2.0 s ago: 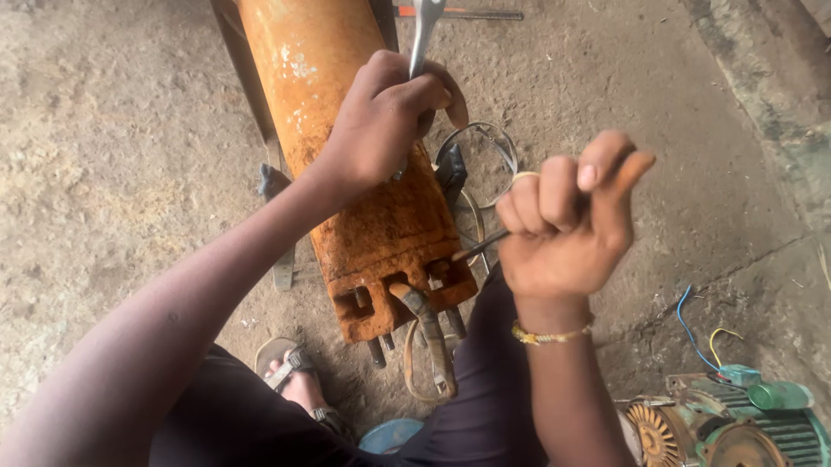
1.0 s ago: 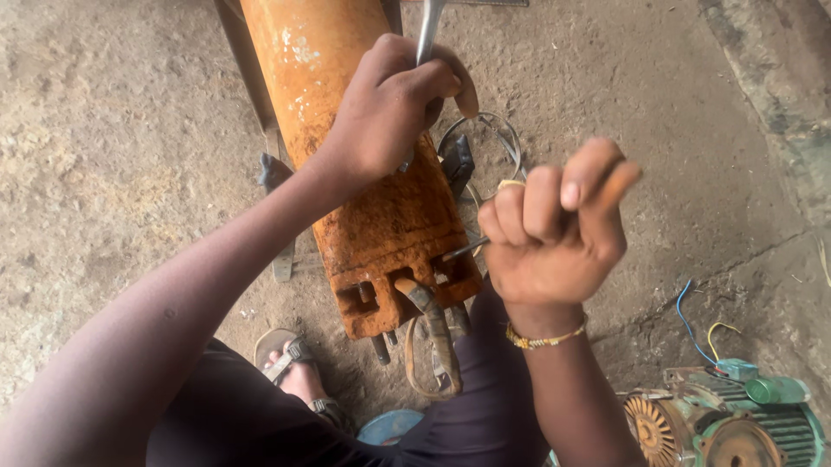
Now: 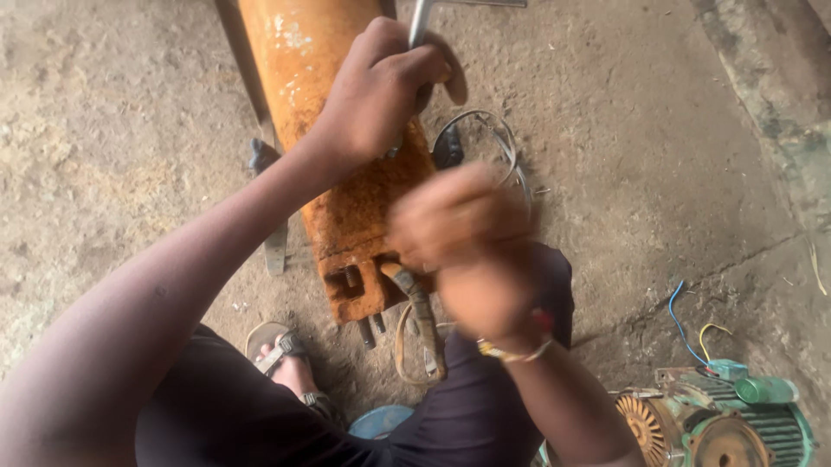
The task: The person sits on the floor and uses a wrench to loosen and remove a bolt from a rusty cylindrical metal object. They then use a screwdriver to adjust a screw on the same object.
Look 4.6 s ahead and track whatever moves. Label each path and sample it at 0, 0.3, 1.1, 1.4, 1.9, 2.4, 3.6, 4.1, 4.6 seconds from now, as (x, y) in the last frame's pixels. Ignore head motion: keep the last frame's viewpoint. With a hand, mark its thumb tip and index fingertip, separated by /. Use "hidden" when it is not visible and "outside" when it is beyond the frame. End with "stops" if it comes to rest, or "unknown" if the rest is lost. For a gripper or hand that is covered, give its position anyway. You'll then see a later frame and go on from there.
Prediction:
shiny silver wrench: (418, 32) (410, 26) (425, 40) (410, 18) (409, 29) (413, 25) (403, 11) stops
dark steel wrench: (474, 237) (505, 223) (494, 205) (490, 198) (462, 224) hidden (457, 205) (499, 195) (492, 205)
left hand: (438, 53)/(455, 95) (437, 42)/(459, 75) (445, 60)/(459, 94) (432, 44)/(449, 81) (432, 54)/(448, 89) (434, 49)/(451, 85) (424, 38)/(441, 74) (427, 36)/(446, 75) (429, 44)/(448, 77)
right hand: (466, 206)/(434, 237) (631, 125)/(568, 160) (479, 203)/(439, 219) (652, 105)/(579, 146) (630, 138)/(553, 173) (409, 245)/(395, 267) (583, 140)/(524, 180) (691, 111)/(611, 150) (409, 238)/(390, 262)

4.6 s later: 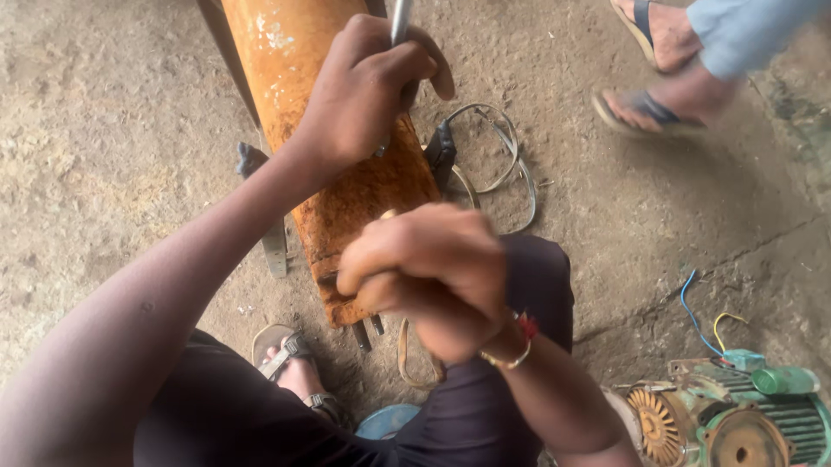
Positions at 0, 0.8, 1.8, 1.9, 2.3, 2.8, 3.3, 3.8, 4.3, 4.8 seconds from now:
shiny silver wrench: (399, 29) (394, 38) (401, 40) (401, 44) (394, 48) (397, 49) (395, 46) (383, 53) (386, 45) (369, 24)
dark steel wrench: (491, 228) (476, 255) (473, 244) (474, 247) (480, 260) (478, 267) (476, 263) (473, 259) (466, 271) (442, 273)
left hand: (422, 57)/(443, 89) (420, 61)/(440, 97) (423, 66)/(440, 102) (420, 68)/(440, 104) (419, 73)/(438, 106) (424, 74)/(444, 103) (422, 69)/(441, 103) (407, 72)/(430, 109) (411, 69)/(431, 103) (386, 53)/(406, 76)
right hand: (407, 275)/(389, 292) (656, 167)/(581, 193) (501, 198)/(523, 241) (395, 300)/(384, 311) (654, 196)/(574, 228) (651, 223)/(571, 245) (355, 299)/(341, 310) (625, 192)/(552, 226) (541, 252)/(481, 265) (522, 248)/(449, 250)

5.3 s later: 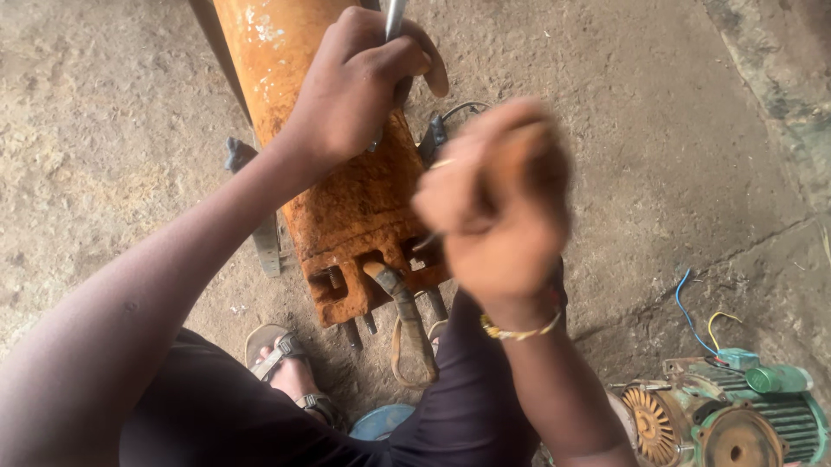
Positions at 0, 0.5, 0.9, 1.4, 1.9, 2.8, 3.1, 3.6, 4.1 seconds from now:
shiny silver wrench: (393, 25) (390, 25) (395, 17) (395, 25) (384, 16) (390, 44) stops
dark steel wrench: (434, 240) (454, 228) (454, 224) (454, 219) (474, 134) (447, 40) (444, 43) stops
small rusty nut: (436, 255) (436, 255) (436, 255) (436, 255) (436, 255) (425, 259) stops
left hand: (415, 50)/(433, 86) (413, 46)/(434, 85) (415, 46)/(431, 83) (419, 48)/(437, 84) (417, 4)/(432, 83) (453, 70)/(444, 90) (450, 70)/(441, 96) (448, 69)/(435, 94) (443, 66)/(438, 88)
right hand: (523, 141)/(463, 169) (633, 149)/(554, 180) (428, 202)/(391, 222) (595, 130)/(529, 161) (592, 21)/(536, 79) (441, 245)/(451, 264) (455, 229)/(453, 259) (429, 250)/(434, 258) (437, 253)/(432, 269)

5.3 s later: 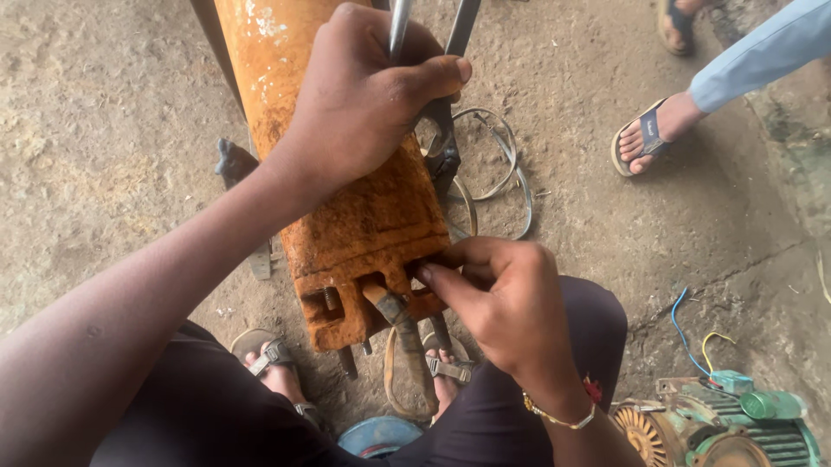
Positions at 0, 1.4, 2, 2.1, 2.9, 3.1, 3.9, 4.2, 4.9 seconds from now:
small rusty nut: (417, 272) (420, 270) (423, 270) (424, 270) (427, 273) (428, 268) (430, 269) (432, 262) (432, 271)
right hand: (435, 269)/(437, 271) (486, 267)/(464, 281) (498, 261)/(466, 266) (475, 270)/(449, 277) (491, 265)/(473, 291) (503, 263)/(478, 284) (491, 260)/(470, 289) (510, 246)/(482, 290) (485, 257)/(471, 288)

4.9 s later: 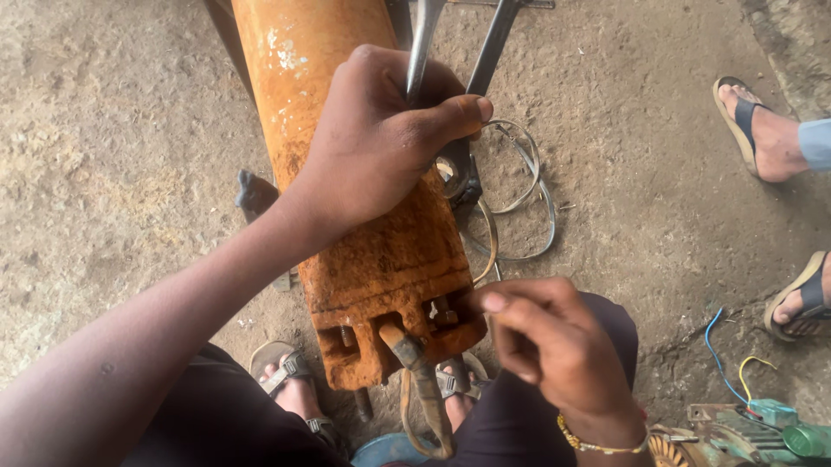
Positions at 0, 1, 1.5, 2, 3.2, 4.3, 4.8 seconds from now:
shiny silver wrench: (415, 73) (423, 74) (428, 70) (427, 76) (431, 81) (430, 121) hidden
dark steel wrench: (484, 70) (488, 74) (492, 74) (492, 77) (501, 82) (556, 224) (710, 384)
small rusty nut: (445, 317) (447, 322) (452, 316) (451, 315) (530, 230) hidden hidden
left hand: (483, 102)/(478, 126) (488, 104)/(481, 130) (488, 105)/(484, 124) (491, 106)/(484, 124) (491, 121)/(484, 143) (480, 47)/(507, 83) unknown
right hand: (502, 295)/(487, 325) (465, 320)/(470, 331) (478, 316)/(477, 330) (474, 313)/(473, 326) (543, 234)/(533, 232) (544, 249)/(557, 244) (723, 417)/(702, 396)

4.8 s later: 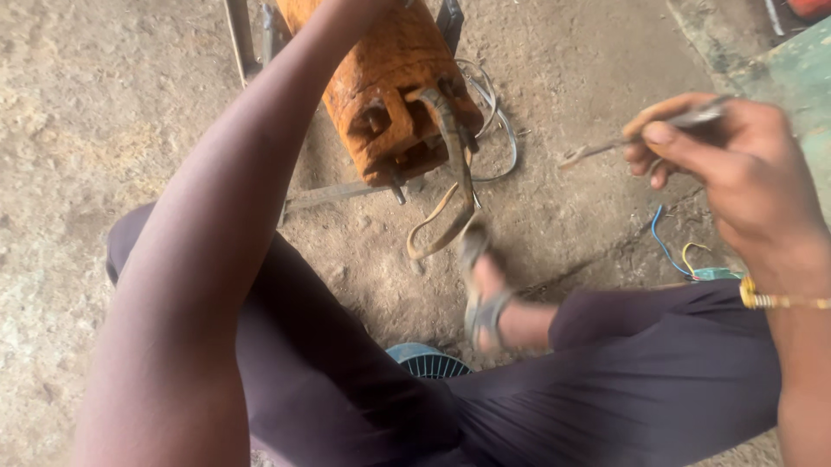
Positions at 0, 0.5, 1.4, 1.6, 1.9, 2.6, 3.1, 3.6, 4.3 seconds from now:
shiny silver wrench: hidden hidden (287, 237) (350, 234) (360, 237) (363, 246) (364, 251) stops
dark steel wrench: (643, 134) (480, 181) (428, 212) (418, 217) (404, 225) (412, 224) (412, 224) (412, 224) hidden
right hand: (653, 134)/(638, 132) (475, 133)/(479, 142) (395, 214)/(401, 214) (404, 220)/(405, 218) (432, 182)/(431, 181) (404, 224)/(393, 241) (447, 196)/(441, 197) (443, 204)/(441, 203) (467, 191)/(462, 186)

